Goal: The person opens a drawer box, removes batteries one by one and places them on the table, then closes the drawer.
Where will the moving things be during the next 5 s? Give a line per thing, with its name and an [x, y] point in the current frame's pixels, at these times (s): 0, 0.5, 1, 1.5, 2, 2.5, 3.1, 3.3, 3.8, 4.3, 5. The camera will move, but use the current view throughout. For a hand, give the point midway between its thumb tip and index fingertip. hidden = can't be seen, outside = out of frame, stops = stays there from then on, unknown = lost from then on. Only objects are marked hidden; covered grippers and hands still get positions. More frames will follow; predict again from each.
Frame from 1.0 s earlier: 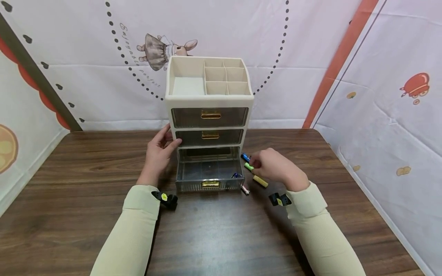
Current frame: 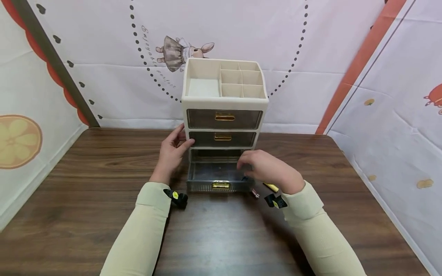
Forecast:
dark blue battery: [247, 179] hidden hidden hidden [235, 169] [247, 164] [266, 165] [269, 166] [275, 173] [277, 181] [276, 183]
right hand: [239, 173] [235, 177] [238, 175] [235, 177] [228, 172] [237, 166] [256, 166] [261, 167] [270, 175] [273, 183] [274, 185]

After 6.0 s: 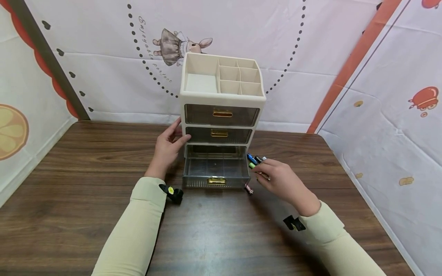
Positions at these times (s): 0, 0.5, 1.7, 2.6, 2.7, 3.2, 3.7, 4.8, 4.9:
pink battery: [249, 189] [249, 189] [249, 189] [234, 194] [241, 192] [258, 183] stops
right hand: [252, 175] [240, 180] [241, 172] [234, 198] [242, 196] [255, 186] [255, 186] stops

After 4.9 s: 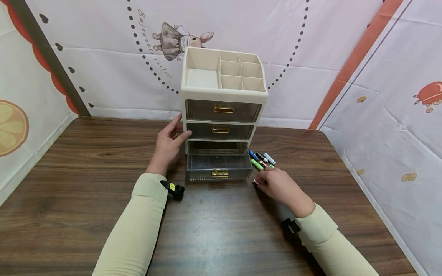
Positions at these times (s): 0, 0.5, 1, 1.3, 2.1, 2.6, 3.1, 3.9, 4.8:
clear drawer with gold handle: [220, 166] [220, 166] [220, 166] [220, 166] [220, 166] [219, 165] [217, 160] [216, 150] [218, 148]
right hand: [254, 185] [253, 185] [253, 186] [253, 186] [248, 172] [243, 169] [242, 162] [239, 149] [239, 145]

